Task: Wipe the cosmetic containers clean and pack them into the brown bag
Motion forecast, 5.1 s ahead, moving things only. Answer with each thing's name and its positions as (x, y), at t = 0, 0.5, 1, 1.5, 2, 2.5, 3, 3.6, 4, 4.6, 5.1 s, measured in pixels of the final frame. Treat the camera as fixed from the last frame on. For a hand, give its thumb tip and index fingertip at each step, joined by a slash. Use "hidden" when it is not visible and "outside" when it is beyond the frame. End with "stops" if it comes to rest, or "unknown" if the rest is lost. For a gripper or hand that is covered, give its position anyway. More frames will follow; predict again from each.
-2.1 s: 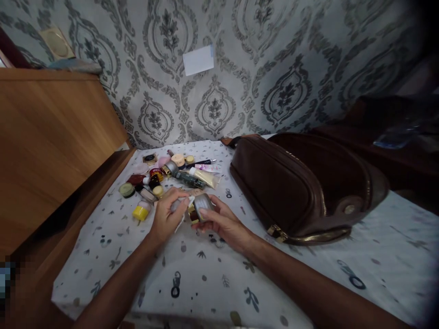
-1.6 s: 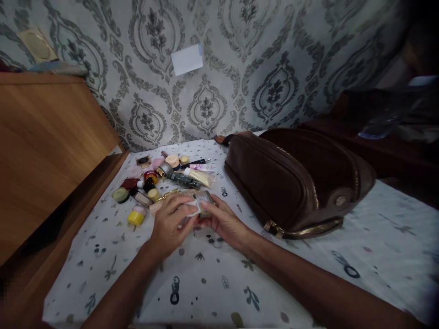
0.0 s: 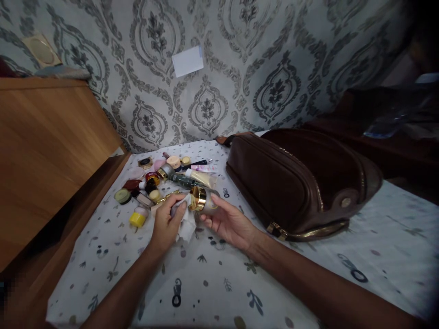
frosted glass jar with gold lid: (203, 200) (202, 203) (204, 202) (207, 198) (201, 208) (197, 210) (199, 205) (202, 201) (204, 204) (202, 201) (197, 211)
white wipe: (186, 222) (184, 219) (189, 212) (188, 206) (180, 208) (179, 221) (189, 229) (188, 225) (185, 220) (195, 209) (179, 217)
left hand: (186, 202)/(189, 202) (184, 202)/(188, 199) (187, 209)/(197, 204) (184, 211)/(198, 214) (180, 204)/(183, 199) (179, 199)/(188, 196) (189, 204)/(188, 198) (190, 204)/(186, 200) (184, 203)/(186, 202) (190, 216)/(203, 209) (180, 201)/(187, 196)
right hand: (208, 194)/(202, 196) (205, 199)/(198, 197) (204, 198)/(198, 197) (212, 188)/(202, 197) (204, 197)/(197, 207) (199, 209)/(193, 200) (193, 218)/(200, 193) (199, 213)/(200, 187) (197, 214)/(204, 190) (196, 213)/(202, 193) (196, 220)/(199, 198)

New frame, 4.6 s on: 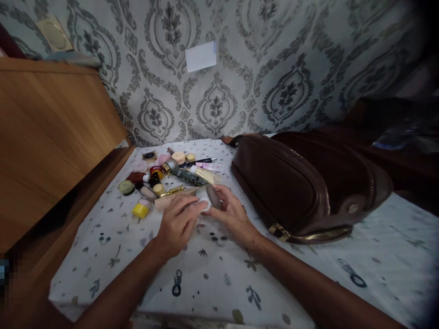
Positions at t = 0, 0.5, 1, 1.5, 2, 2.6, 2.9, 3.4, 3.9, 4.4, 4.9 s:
frosted glass jar with gold lid: (208, 197) (202, 206) (209, 203) (211, 204) (200, 218) (196, 214) (196, 214) (202, 209) (193, 213) (195, 207) (197, 205)
white wipe: (202, 204) (185, 210) (202, 198) (209, 210) (187, 217) (185, 216) (182, 211) (189, 203) (180, 213) (179, 220) (180, 218)
left hand: (196, 210)/(209, 204) (187, 195)/(194, 191) (195, 207)/(207, 193) (202, 217)/(218, 208) (193, 197)/(198, 192) (190, 195)/(193, 198) (180, 190)/(187, 195) (195, 204)/(197, 202) (187, 189)/(192, 204) (186, 188)/(199, 203) (183, 188)/(179, 215)
right hand: (201, 208)/(208, 189) (202, 214)/(205, 193) (212, 193)/(202, 194) (201, 221)/(200, 198) (198, 230)/(194, 199) (192, 229)/(193, 207) (191, 228)/(192, 206) (195, 221)/(198, 205) (194, 226)/(196, 201) (195, 221)/(198, 194) (195, 219)/(200, 194)

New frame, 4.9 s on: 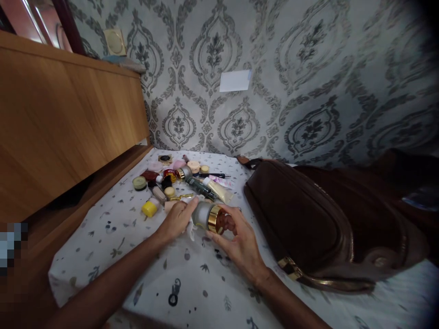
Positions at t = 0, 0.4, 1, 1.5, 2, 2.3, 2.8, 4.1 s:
frosted glass jar with gold lid: (209, 217) (212, 213) (224, 207) (224, 208) (217, 216) (225, 211) (223, 216) (220, 224)
white wipe: (191, 225) (188, 205) (210, 212) (203, 213) (206, 210) (227, 224) (199, 225) (223, 222)
left hand: (199, 196)/(189, 221) (192, 199)/(191, 193) (200, 218)/(220, 204) (197, 212)/(212, 206) (204, 211)/(210, 211) (218, 238)/(229, 245) (202, 212)/(204, 215) (215, 236)/(224, 246)
right hand: (205, 230)/(213, 206) (212, 224)/(219, 205) (231, 204)/(225, 207) (232, 203)/(225, 204) (220, 211)/(218, 204) (233, 202)/(226, 207) (232, 204)/(221, 204) (209, 234)/(210, 213)

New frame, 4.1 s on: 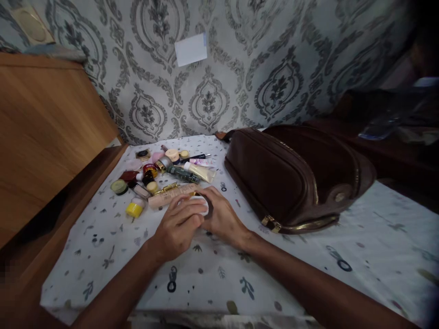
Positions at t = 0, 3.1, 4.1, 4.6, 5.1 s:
frosted glass jar with gold lid: (203, 205) (311, 151) hidden hidden hidden
white wipe: (201, 203) (186, 201) (133, 171) hidden hidden
left hand: (196, 218)/(206, 226) (187, 202)/(186, 204) (130, 165)/(135, 162) (170, 166)/(168, 157) (165, 163)/(164, 154)
right hand: (195, 218)/(191, 197) (312, 140)/(307, 129) (198, 216)/(192, 216) (200, 215)/(195, 218) (178, 218)/(166, 205)

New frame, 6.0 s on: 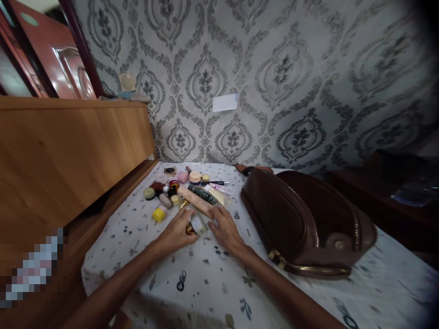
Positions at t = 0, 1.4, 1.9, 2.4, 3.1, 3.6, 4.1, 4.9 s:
white wipe: hidden (207, 218) (207, 223) (201, 223) (209, 217) (195, 228) (191, 223) (203, 223)
frosted glass jar with gold lid: (196, 225) (214, 227) (217, 221) (211, 227) (216, 219) (213, 220) (207, 233) (211, 228)
left hand: (195, 232)/(199, 219) (205, 231)/(211, 227) (201, 230)/(211, 224) (198, 222)/(208, 215) (202, 233)/(213, 227) (194, 220)/(201, 221) (194, 215)/(200, 215) (199, 223)/(209, 215)
right hand: (213, 224)/(208, 212) (205, 236)/(209, 215) (208, 229)/(212, 215) (205, 238)/(209, 217) (210, 228)/(213, 214) (216, 228)/(210, 214) (206, 248)/(204, 221) (207, 240)/(207, 218)

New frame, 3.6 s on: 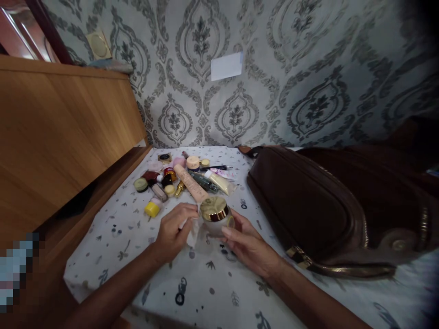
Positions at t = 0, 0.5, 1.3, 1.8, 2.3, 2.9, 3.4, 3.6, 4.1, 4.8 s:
white wipe: (193, 228) (188, 221) (203, 222) (209, 221) (214, 217) (231, 203) (233, 206) (237, 218) (234, 212) (233, 218)
frosted glass jar with gold lid: (216, 217) (209, 232) (215, 226) (220, 220) (224, 215) (233, 210) (238, 212) (233, 207) (230, 205) (229, 208)
left hand: (192, 218)/(201, 219) (191, 212)/(199, 211) (198, 222)/(211, 211) (203, 226)/(218, 210) (203, 223)/(221, 212) (219, 220)/(239, 211) (220, 225)/(243, 217) (226, 237)/(248, 232) (223, 234)/(243, 230) (225, 241)/(243, 236)
right hand: (221, 228)/(212, 209) (208, 253)/(205, 217) (209, 244)/(208, 213) (224, 213)/(217, 209) (232, 205)/(222, 203) (239, 197)/(229, 196) (244, 201)/(233, 203) (240, 199)/(228, 203) (237, 200)/(227, 199) (236, 200)/(224, 200)

